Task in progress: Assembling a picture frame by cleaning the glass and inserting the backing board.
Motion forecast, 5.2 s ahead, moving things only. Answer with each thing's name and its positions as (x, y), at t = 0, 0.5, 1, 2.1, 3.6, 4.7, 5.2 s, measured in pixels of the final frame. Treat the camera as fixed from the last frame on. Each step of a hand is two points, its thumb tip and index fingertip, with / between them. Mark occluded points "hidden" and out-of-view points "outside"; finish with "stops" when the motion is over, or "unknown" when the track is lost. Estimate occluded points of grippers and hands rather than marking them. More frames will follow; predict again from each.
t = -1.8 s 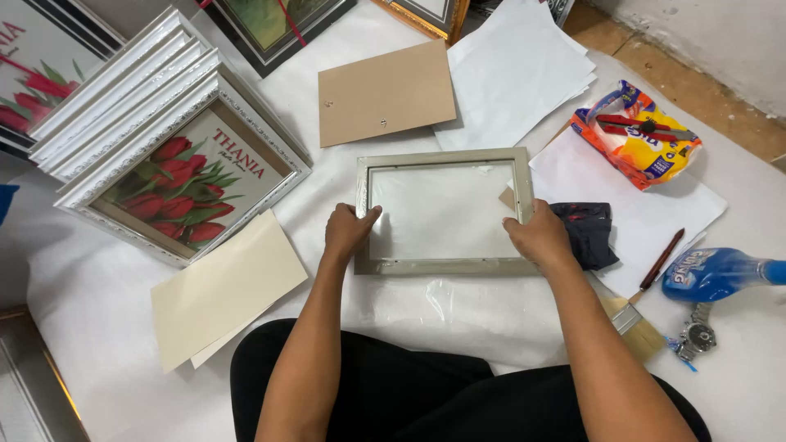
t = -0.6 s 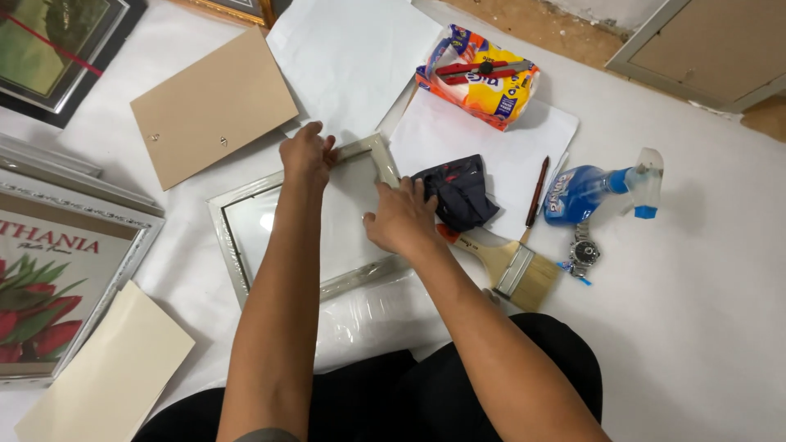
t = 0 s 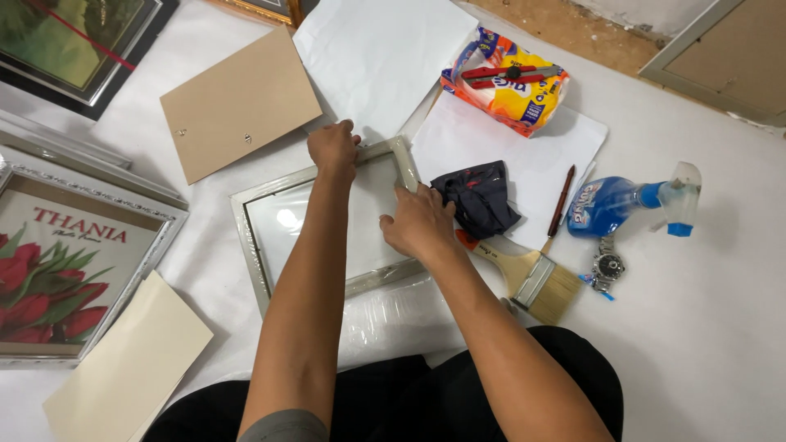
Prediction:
white paper sheet: (375, 61) (379, 49) (369, 59) (220, 226) (318, 245) (311, 248) (314, 256)
left hand: (350, 125)/(344, 131) (354, 113)/(355, 119) (336, 74)/(331, 78) (193, 250)/(191, 230) (208, 270)/(201, 268) (188, 240)/(205, 237) (187, 240)/(202, 238)
right hand: (387, 217)/(400, 192) (389, 214)/(399, 190) (392, 208)/(403, 184) (384, 224)/(394, 220) (409, 177)/(398, 173) (404, 169)/(396, 184) (407, 160)/(395, 195)

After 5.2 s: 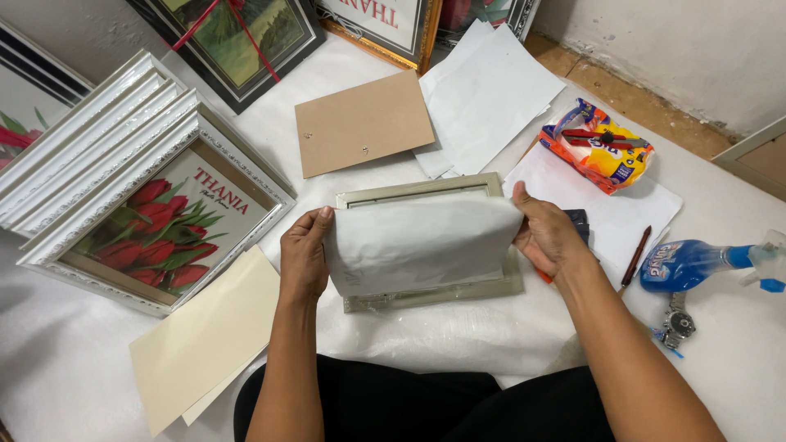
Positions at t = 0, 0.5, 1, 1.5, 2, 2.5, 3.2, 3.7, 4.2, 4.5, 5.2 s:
white paper sheet: (424, 244) (419, 227) (410, 214) (412, 213) (410, 212) (421, 217) (422, 218) (414, 239) stops
left hand: (325, 209)/(332, 212) (311, 196)/(326, 200) (320, 205)/(325, 207) (320, 205)/(324, 207) (319, 205)/(325, 208) (330, 207)/(334, 211) (349, 230)/(345, 235) (346, 257)/(341, 253) (345, 258)/(340, 253) (341, 263)/(332, 256) (358, 276)/(342, 228)
right hand: (523, 180)/(502, 208) (509, 186)/(501, 201) (505, 198)/(502, 203) (512, 192)/(498, 200) (520, 186)/(509, 201) (538, 189)/(500, 189) (492, 209)/(494, 202) (477, 229)/(488, 202) (479, 238)/(484, 214) (479, 240)/(474, 221) (472, 264)/(467, 223)

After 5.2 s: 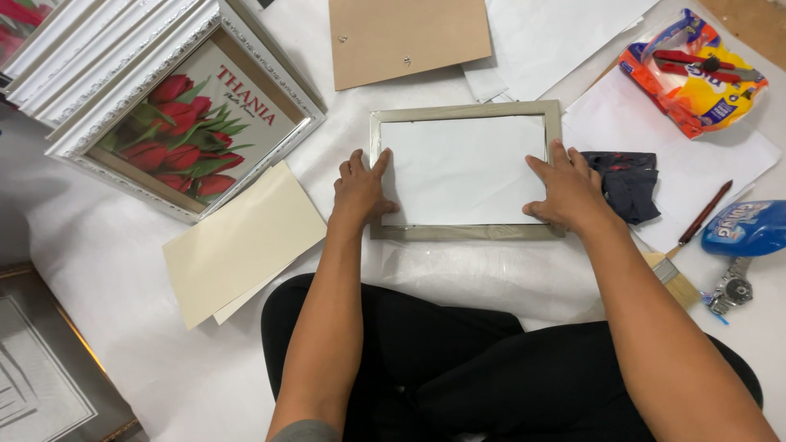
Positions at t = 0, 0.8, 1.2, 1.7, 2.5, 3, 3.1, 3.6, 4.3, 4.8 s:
left hand: (398, 208)/(386, 153) (423, 205)/(414, 153) (430, 208)/(420, 154) (434, 206)/(416, 159) (453, 210)/(417, 143) (444, 219)/(418, 146) (440, 222)/(417, 148) (434, 221)/(416, 148) (434, 225)/(413, 149) (440, 206)/(442, 177)
right hand: (529, 209)/(531, 161) (528, 191)/(539, 149) (516, 190)/(534, 148) (504, 190)/(532, 141) (496, 199)/(526, 141) (513, 217)/(523, 147) (529, 217)/(529, 148) (533, 217)/(529, 146) (530, 211)/(529, 149) (523, 207)/(530, 143)

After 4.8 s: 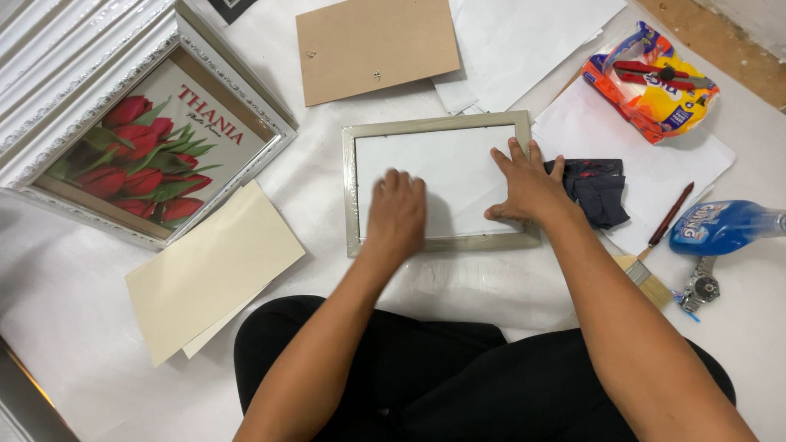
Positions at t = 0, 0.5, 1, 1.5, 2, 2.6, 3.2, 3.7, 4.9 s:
clear plastic sheet: (442, 284) (444, 284) (442, 221) (443, 189) (444, 187) (435, 182) (439, 183) (443, 184) (438, 189)
wide paintbrush with orange-tipped handle: (634, 270) (634, 270) (634, 270) (634, 270) (634, 270) (634, 270) (634, 270) (634, 270) (532, 236)
left hand: (412, 216)/(413, 187) (471, 297)/(468, 300) (439, 201)/(442, 199) (467, 239)/(443, 198) (452, 222)/(426, 174) (399, 236)/(396, 167) (409, 239)/(399, 169) (448, 224)/(419, 167) (417, 216)/(413, 171)
right hand: (492, 213)/(496, 151) (493, 213)/(497, 151) (484, 244)/(462, 196) (516, 146)/(516, 140) (466, 222)/(471, 185) (479, 227)/(478, 164) (483, 228)/(484, 166) (457, 220)/(473, 171) (512, 183)/(522, 192)

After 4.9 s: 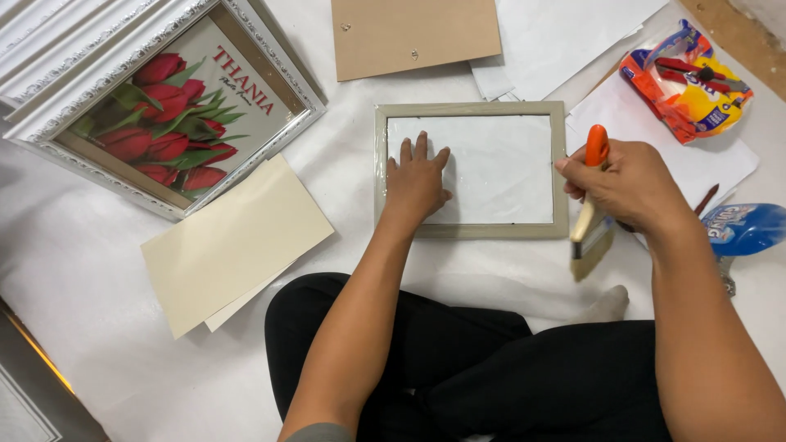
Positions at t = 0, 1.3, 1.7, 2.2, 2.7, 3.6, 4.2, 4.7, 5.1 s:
wide paintbrush with orange-tipped handle: (589, 219) (562, 231) (611, 214) (615, 162) (571, 54) (299, 188) (374, 72) (519, 86) (606, 174)
left hand: (444, 196)/(444, 149) (451, 199)/(440, 141) (456, 202)/(443, 141) (459, 197)/(443, 136) (457, 198)/(443, 139) (466, 188)/(447, 153) (474, 185)/(448, 136) (477, 190)/(448, 133) (472, 179)/(443, 128)
right hand: (561, 166)/(567, 177) (569, 217)/(568, 219) (623, 193)/(629, 211) (644, 137)/(645, 145) (593, 31)/(606, 35) (346, 175)/(369, 178) (434, 30)/(443, 53) (564, 55)/(570, 67) (610, 125)/(614, 155)

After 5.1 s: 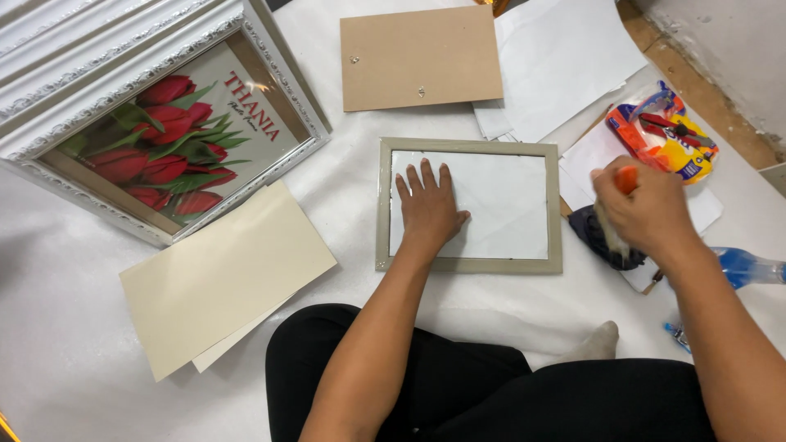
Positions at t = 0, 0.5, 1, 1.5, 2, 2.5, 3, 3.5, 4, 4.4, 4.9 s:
wide paintbrush with orange-tipped handle: (614, 219) (596, 267) (647, 260) stops
brown backing board: (421, 59) (421, 59) (421, 59) (421, 59) (421, 59) (422, 57) (490, 121) (617, 107) (527, 149) (475, 205) (464, 237)
left hand: (466, 214)/(441, 165) (417, 181)/(385, 150) (409, 198)/(375, 181) (407, 195)/(374, 181) (431, 135)/(395, 140) (405, 80)/(407, 91) (473, 178)/(477, 185) (360, 146)/(356, 138) (377, 139)/(373, 143) (392, 181)/(384, 175) (381, 209)/(376, 205)
right hand: (598, 173)/(601, 199) (574, 231)/(595, 215) (536, 234)/(540, 208) (531, 232)/(534, 199) (526, 230)/(538, 194) (536, 212)/(547, 186) (596, 142)/(579, 134) (688, 166)/(699, 142) (620, 177)/(632, 143) (551, 209)/(560, 186) (528, 236)/(540, 226)

